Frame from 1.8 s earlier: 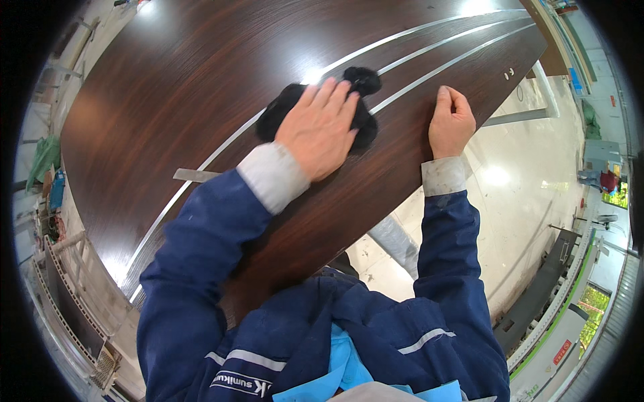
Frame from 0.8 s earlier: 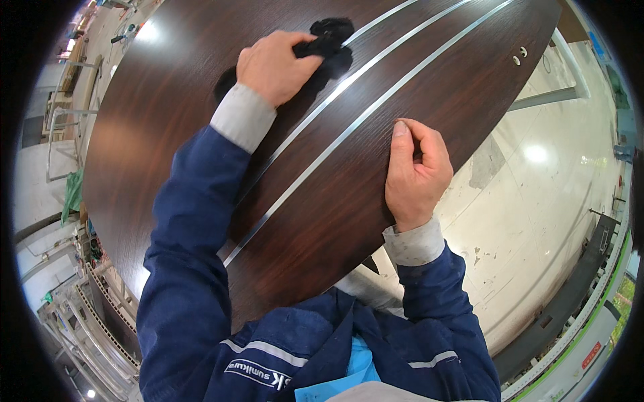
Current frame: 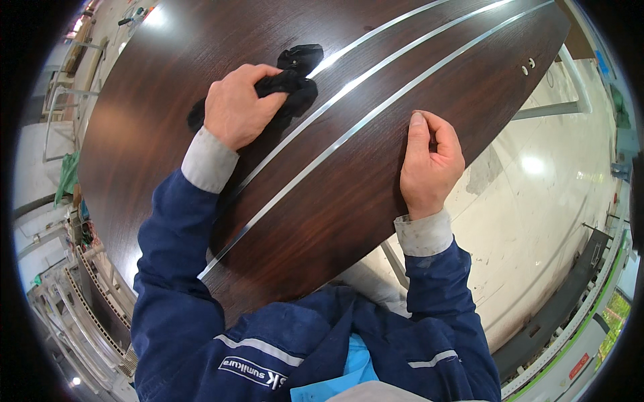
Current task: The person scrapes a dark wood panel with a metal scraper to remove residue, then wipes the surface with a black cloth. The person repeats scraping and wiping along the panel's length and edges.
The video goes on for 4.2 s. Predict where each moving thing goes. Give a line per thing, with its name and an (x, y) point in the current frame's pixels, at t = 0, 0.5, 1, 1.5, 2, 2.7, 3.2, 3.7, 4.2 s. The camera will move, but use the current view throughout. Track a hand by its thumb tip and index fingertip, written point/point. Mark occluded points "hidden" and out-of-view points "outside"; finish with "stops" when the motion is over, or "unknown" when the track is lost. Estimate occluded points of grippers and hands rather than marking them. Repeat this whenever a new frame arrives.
black cloth: (268, 90) (310, 66) (299, 163) (196, 299) (184, 290) (171, 283) (176, 274) (183, 263) (166, 293)
left hand: (287, 86)/(283, 69) (336, 71)/(332, 49) (352, 209)/(344, 162) (223, 309)/(196, 290) (206, 304)/(188, 286) (186, 287)/(182, 278) (186, 283)/(186, 272) (195, 276)/(192, 262) (179, 299)/(170, 289)
right hand: (419, 118)/(418, 114) (426, 113)/(425, 110) (433, 102)/(432, 101) (454, 88)/(455, 87) (464, 83)/(467, 85) (464, 83)/(471, 84) (458, 87)/(466, 87) stops

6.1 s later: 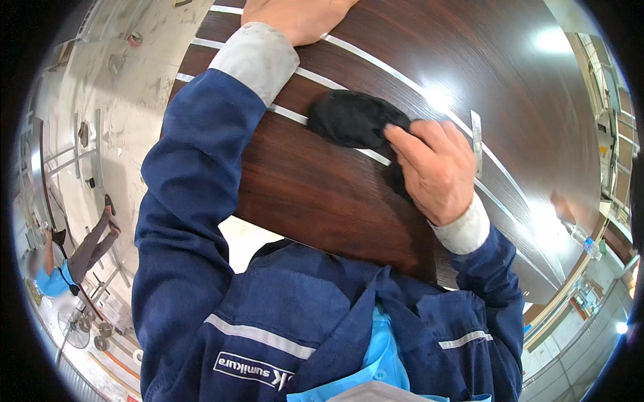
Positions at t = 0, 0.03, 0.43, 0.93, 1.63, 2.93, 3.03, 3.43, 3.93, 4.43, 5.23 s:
black cloth: (367, 129) (365, 127) (358, 114) (424, 161) (383, 124) (363, 97) (386, 111) (386, 112) (386, 118) (319, 85) (218, 87)
right hand: (409, 150)/(396, 135) (406, 151)/(392, 137) (396, 144)/(384, 126) (430, 175)/(435, 149) (374, 107)/(389, 102) (359, 80)/(373, 79) (379, 90)/(394, 90) (380, 93)/(396, 94) (385, 102)/(396, 103) (316, 67)/(331, 69) (224, 95)/(199, 82)

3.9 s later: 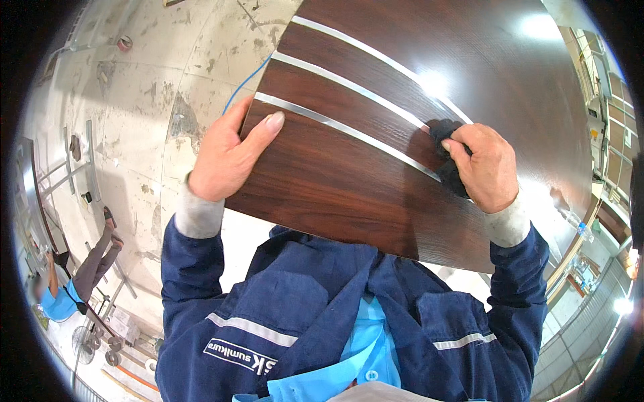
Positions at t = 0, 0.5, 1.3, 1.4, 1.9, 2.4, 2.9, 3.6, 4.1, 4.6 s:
black cloth: (449, 155) (400, 125) (305, 120) (302, 122) (298, 131) (288, 134) (303, 149) (297, 141) (299, 136) (313, 155)
left hand: (282, 117)/(276, 96) (283, 97)/(275, 108) (240, 84)/(278, 101) (241, 85)/(281, 101) (245, 87)/(275, 109) (247, 90)/(278, 107) (245, 94)/(282, 101) (228, 86)/(273, 95) (268, 93)/(271, 86) (292, 131)/(237, 64)
right hand: (449, 142)/(457, 143) (398, 108)/(411, 111) (309, 127)/(280, 112) (305, 126)/(275, 111) (295, 134)/(279, 114) (291, 137)/(278, 115) (305, 146)/(292, 122) (284, 138)/(275, 116) (287, 129)/(284, 116) (301, 146)/(300, 125)

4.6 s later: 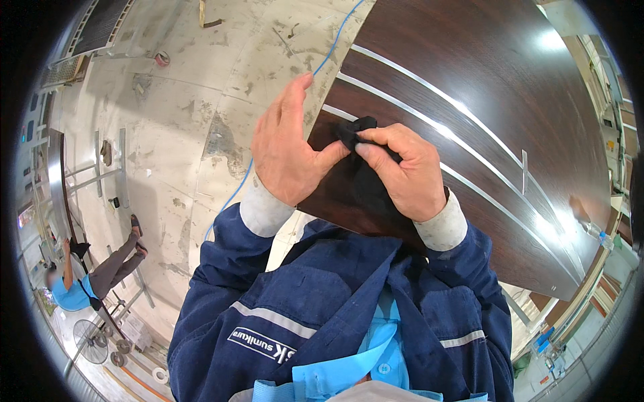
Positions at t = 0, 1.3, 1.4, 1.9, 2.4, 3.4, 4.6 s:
black cloth: (372, 163) (345, 199) (364, 191) (353, 142) (359, 145) (331, 171) (369, 157)
left hand: (352, 142)/(306, 77) (262, 134)/(266, 128) (225, 121)/(217, 111) (337, 168)/(326, 122) (332, 167)/(324, 126) (305, 139)/(330, 136) (303, 147)/(331, 145)
right hand: (362, 154)/(361, 136) (358, 169)/(344, 171) (380, 160)/(366, 160) (347, 147)/(339, 126) (361, 145)/(344, 129) (336, 182)/(324, 169) (354, 156)/(348, 127)

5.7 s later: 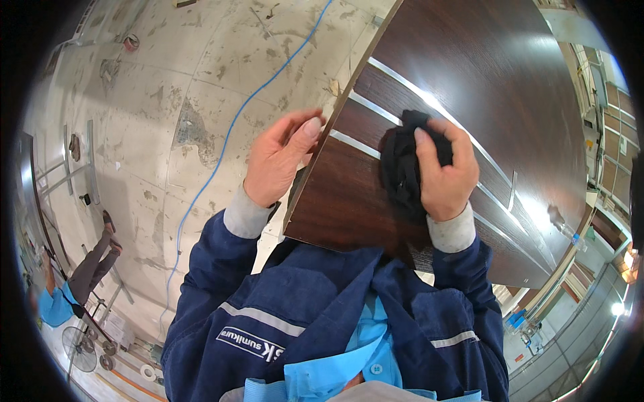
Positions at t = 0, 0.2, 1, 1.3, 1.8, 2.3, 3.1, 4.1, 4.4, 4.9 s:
black cloth: (411, 165) (389, 136) (411, 162) (410, 160) (411, 159) (414, 163) (414, 163) (415, 163) (416, 163) (380, 120)
left hand: (314, 127)/(311, 111) (369, 115)/(357, 79) (344, 108)/(349, 83) (347, 103)/(348, 81) (346, 101)/(352, 82) (353, 100)/(354, 83) (353, 96)/(355, 78) (355, 101)/(354, 83) (344, 98)/(357, 81) (353, 113)/(356, 79)
right hand: (421, 133)/(430, 124) (396, 103)/(394, 85) (414, 141)/(429, 132) (414, 142)/(428, 131) (418, 142)/(430, 129) (422, 146)/(434, 133) (422, 145)/(434, 132) (423, 144)/(433, 133) (423, 144)/(434, 131) (381, 96)/(387, 84)

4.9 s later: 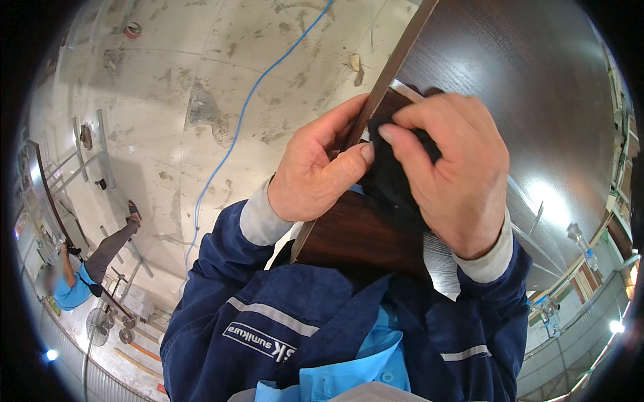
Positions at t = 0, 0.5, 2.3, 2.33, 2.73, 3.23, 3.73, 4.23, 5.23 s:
black cloth: (399, 171) (407, 173) (391, 181) (390, 180) (387, 172) (383, 176) (380, 171) (414, 193) (408, 193)
left hand: (368, 152)/(375, 97) (372, 152)/(378, 100) (370, 150)/(378, 103) (369, 148)/(377, 102) (366, 141)/(379, 97) (364, 138)/(376, 93) (365, 138)/(377, 93) (360, 137)/(376, 92) (360, 133)/(367, 90)
right hand: (403, 135)/(412, 124) (403, 134)/(413, 126) (397, 144)/(407, 134) (395, 143)/(404, 131) (392, 130)/(400, 118) (384, 126)/(397, 115) (382, 127)/(397, 119) (420, 152)/(436, 152) (415, 148)/(431, 149)

